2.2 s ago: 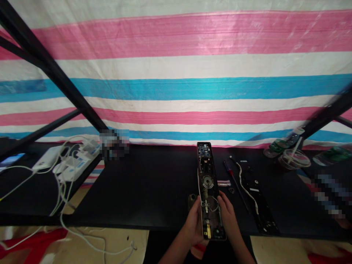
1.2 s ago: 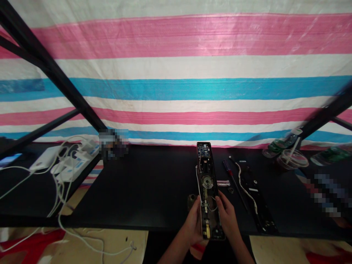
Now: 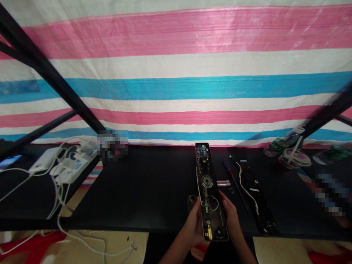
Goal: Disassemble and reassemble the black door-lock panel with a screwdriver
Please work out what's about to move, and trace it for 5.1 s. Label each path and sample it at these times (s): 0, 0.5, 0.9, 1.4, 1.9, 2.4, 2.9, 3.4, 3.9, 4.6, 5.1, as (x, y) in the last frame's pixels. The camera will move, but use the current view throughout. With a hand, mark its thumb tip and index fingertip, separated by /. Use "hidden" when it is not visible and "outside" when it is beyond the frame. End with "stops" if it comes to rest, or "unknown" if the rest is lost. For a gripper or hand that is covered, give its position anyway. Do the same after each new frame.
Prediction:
right hand: (223, 199)/(216, 191) (222, 202)/(216, 192) (225, 204)/(216, 193) (223, 204)/(216, 191) (220, 208)/(216, 191) (218, 201)/(215, 192) (219, 204)/(215, 194) (220, 204)/(217, 194) (221, 205)/(217, 193) stops

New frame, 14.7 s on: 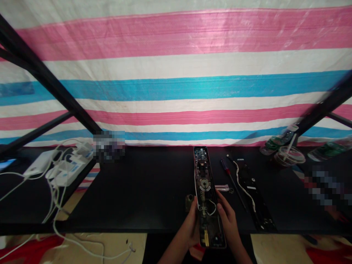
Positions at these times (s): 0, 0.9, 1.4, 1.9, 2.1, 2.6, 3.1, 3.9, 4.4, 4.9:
left hand: (198, 196)/(216, 206) (197, 196)/(216, 207) (197, 197)/(215, 205) (197, 198)/(214, 205) (196, 197)/(213, 204) (197, 198)/(214, 204) (198, 199)/(211, 204) (200, 201)/(207, 205) (200, 198)/(198, 190) (200, 195)/(196, 187)
right hand: (218, 203)/(215, 191) (218, 203)/(215, 192) (218, 202)/(215, 191) (217, 200)/(214, 191) (217, 198)/(214, 190) (217, 197)/(214, 189) (217, 198)/(214, 190) (216, 210)/(214, 196) (214, 211)/(214, 194) (234, 192)/(227, 184)

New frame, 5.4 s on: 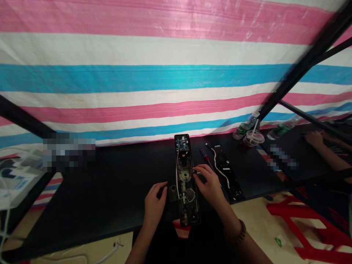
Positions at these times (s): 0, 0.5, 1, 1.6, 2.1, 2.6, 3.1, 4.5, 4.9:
small brass plate: (173, 193) (174, 190) (173, 190) (176, 187) (186, 180) (185, 180) (186, 179) (186, 183) (186, 183)
left hand: (166, 187)/(168, 184) (175, 191)/(179, 185) (171, 188)/(176, 183) (175, 183)/(175, 177) (187, 181)/(188, 174) (188, 179)/(189, 173) (184, 181)/(186, 172) (184, 195)/(179, 178) (181, 193)/(176, 180)
right hand: (196, 175)/(192, 170) (187, 178)/(183, 174) (185, 178)/(182, 173) (185, 179)/(182, 173) (190, 187)/(188, 177) (190, 180)/(187, 174) (190, 180)/(188, 173) (205, 174)/(203, 168) (211, 168)/(210, 162)

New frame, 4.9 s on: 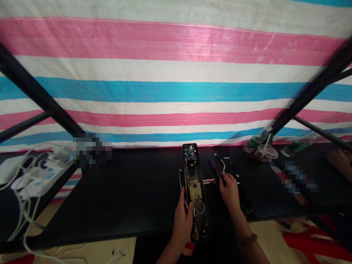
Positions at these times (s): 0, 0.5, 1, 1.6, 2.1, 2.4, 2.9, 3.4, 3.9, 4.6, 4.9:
white ribbon cable: (224, 171) (223, 176) (221, 182) hidden hidden hidden hidden hidden (216, 183) stops
right hand: (220, 179)/(219, 173) (216, 154)/(215, 154) (203, 156)/(200, 154) (197, 160)/(197, 163) (197, 161)/(197, 164) (197, 160)/(196, 161) (198, 161)/(195, 161) (196, 160)/(195, 161) (190, 175)/(188, 176) stops

